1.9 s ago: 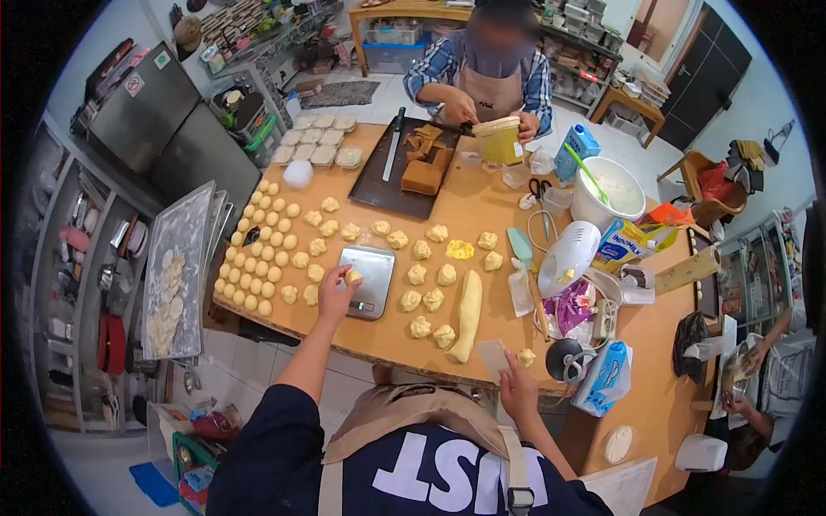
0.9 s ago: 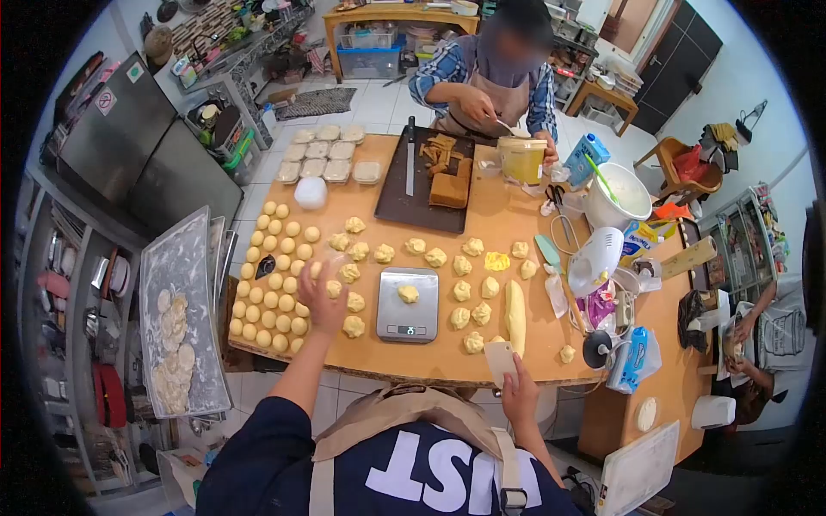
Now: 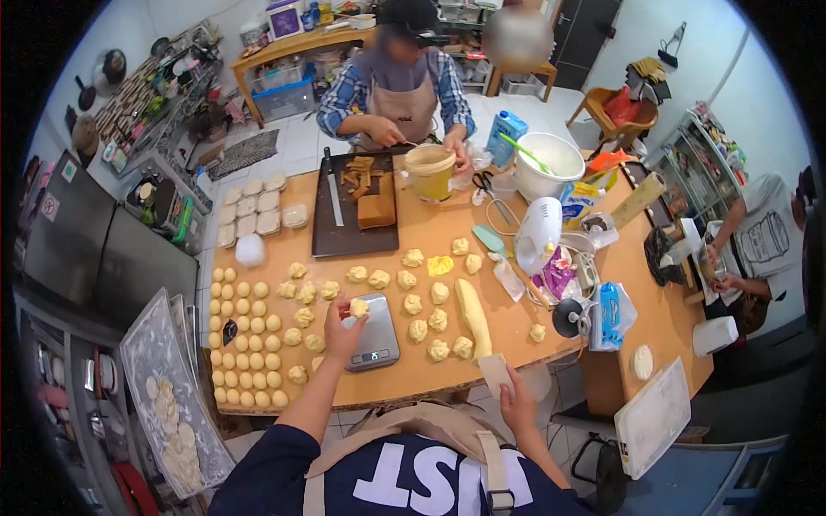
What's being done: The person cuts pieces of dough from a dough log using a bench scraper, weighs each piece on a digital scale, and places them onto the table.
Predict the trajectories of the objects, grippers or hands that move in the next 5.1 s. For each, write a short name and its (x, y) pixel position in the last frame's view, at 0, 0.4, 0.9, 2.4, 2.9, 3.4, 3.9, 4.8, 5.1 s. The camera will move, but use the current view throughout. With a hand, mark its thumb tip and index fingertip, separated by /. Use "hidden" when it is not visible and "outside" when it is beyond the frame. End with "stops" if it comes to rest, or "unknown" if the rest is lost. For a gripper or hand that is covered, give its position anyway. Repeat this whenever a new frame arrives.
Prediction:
white plastic bench scraper: (494, 374) (535, 363) (561, 356) (491, 348) (536, 332) (524, 338) (475, 335) (401, 342) (352, 336)
small yellow dough piece: (359, 307) (497, 317) (520, 314) stops
small yellow dough piece: hidden hidden hidden hidden (443, 337) (367, 326) (362, 325) stops
left hand: (364, 316)/(350, 298) (494, 325)/(496, 309) (518, 329)/(520, 307) (495, 375)/(483, 358) (448, 349)/(424, 338) (370, 335)/(366, 326) (279, 320)/(256, 315) (363, 338)/(357, 334) (358, 344)/(354, 342)
right hand: (503, 387)/(509, 366) (542, 377)/(548, 355) (567, 369)/(571, 347) (509, 350)/(494, 334) (542, 341)/(546, 317) (532, 347)/(535, 321) (482, 345)/(485, 320) (420, 353)/(410, 329) (376, 346)/(354, 329)

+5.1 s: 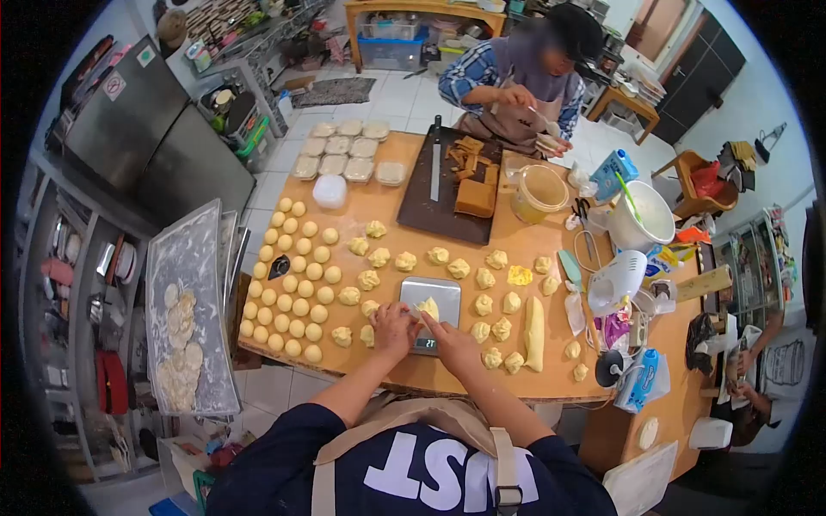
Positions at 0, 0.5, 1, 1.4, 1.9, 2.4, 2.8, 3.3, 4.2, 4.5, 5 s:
white plastic bench scraper: (421, 319) (522, 338) (542, 373) (570, 374) (590, 398) (604, 390) (606, 394) (611, 405) (544, 357) (569, 379) (570, 378)
small yellow dough piece: (427, 308) (429, 310) (429, 310) (429, 310) (429, 310) (424, 307) (490, 319) (560, 330) stops
small yellow dough piece: hidden hidden hidden hidden hidden hidden hidden hidden hidden (551, 384) (426, 299)
left hand: (418, 327)/(415, 323) (363, 296)/(361, 293) (418, 306)/(411, 292) (498, 383)/(504, 348) (541, 359)/(539, 339) (430, 313)/(421, 299) (517, 319)/(511, 300) (574, 344)/(577, 317) (538, 393)/(542, 377) (540, 392)/(545, 383) (440, 325)/(434, 309)
right hand: (440, 336)/(426, 313) (523, 349)/(540, 330) (542, 386)/(559, 369) (570, 387)/(587, 370) (591, 408)/(605, 392) (605, 400)/(617, 383) (607, 405)/(620, 388) (611, 416)/(623, 400) (556, 366)/(552, 345) (572, 391)/(581, 369) (572, 389)/(585, 366)

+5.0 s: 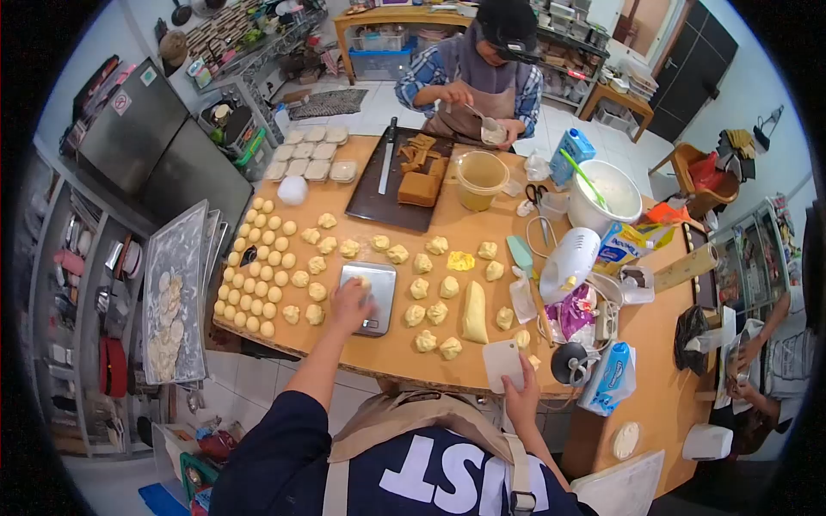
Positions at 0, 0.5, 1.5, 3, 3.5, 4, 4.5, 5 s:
white plastic bench scraper: (503, 365) (448, 334) (336, 281) (522, 350) (431, 315) (345, 292) (404, 314) (492, 337)
left hand: (373, 305)/(368, 290) (302, 281)/(295, 267) (348, 298)/(344, 297) (482, 364)/(474, 342) (377, 327)/(363, 301) (375, 337)/(357, 305) (374, 361)/(377, 335) (470, 365)/(475, 333)
right hand: (506, 378)/(521, 353) (450, 348)/(466, 325) (358, 305)/(338, 274) (524, 366)/(539, 341) (449, 331)/(443, 303) (368, 309)/(343, 283) (418, 328)/(416, 303) (496, 356)/(513, 332)

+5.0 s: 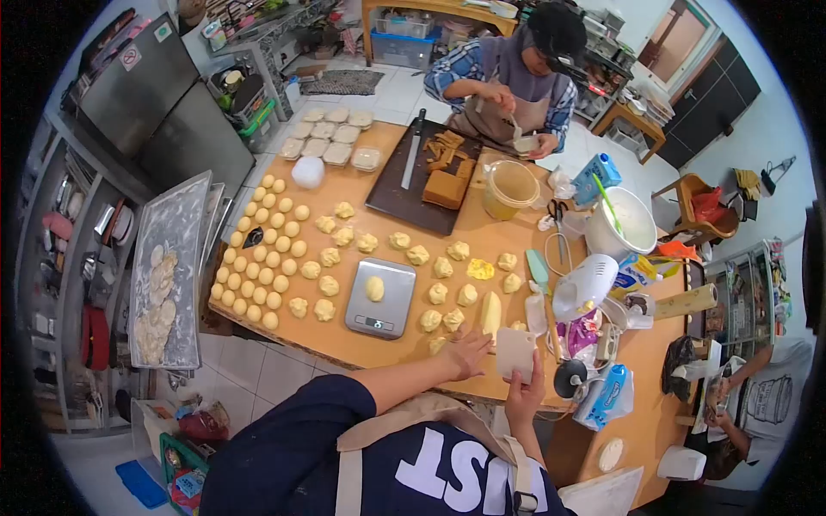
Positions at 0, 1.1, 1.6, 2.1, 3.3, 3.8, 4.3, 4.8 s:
white plastic bench scraper: (514, 353) (526, 346) (571, 361) (535, 362) (558, 324) (533, 341) (508, 342) (501, 347)
small yellow dough piece: (374, 288) (376, 288) (449, 339) (517, 382) stops
small yellow dough piece: hidden hidden hidden hidden (487, 320) (386, 291) (387, 294) (387, 298)
left hand: (482, 375)/(489, 344) (375, 292)/(374, 283) (473, 339)/(480, 337) (498, 374)/(502, 351) (486, 331)/(479, 316) (393, 312)/(386, 288) (391, 327)/(385, 292) (384, 302)/(381, 292)
right hand: (516, 372)/(534, 350) (531, 364)/(543, 341) (571, 378)/(588, 359) (543, 379)/(548, 368) (556, 343)/(579, 315) (531, 357)/(556, 328) (503, 361)/(529, 334) (497, 363)/(525, 339)

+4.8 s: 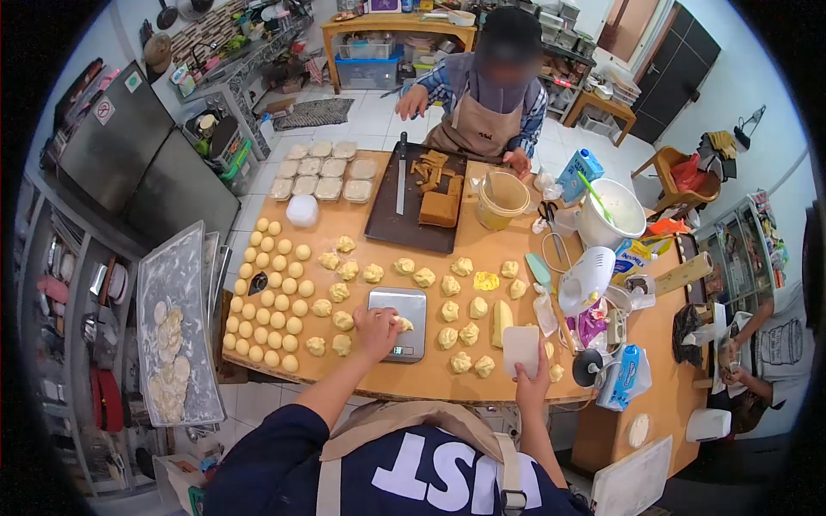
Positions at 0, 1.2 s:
white plastic bench scraper: (520, 351) (573, 367)
left hand: (401, 328)/(396, 319) (516, 304)/(508, 296)
right hand: (519, 367)/(541, 339) (575, 380)/(588, 353)

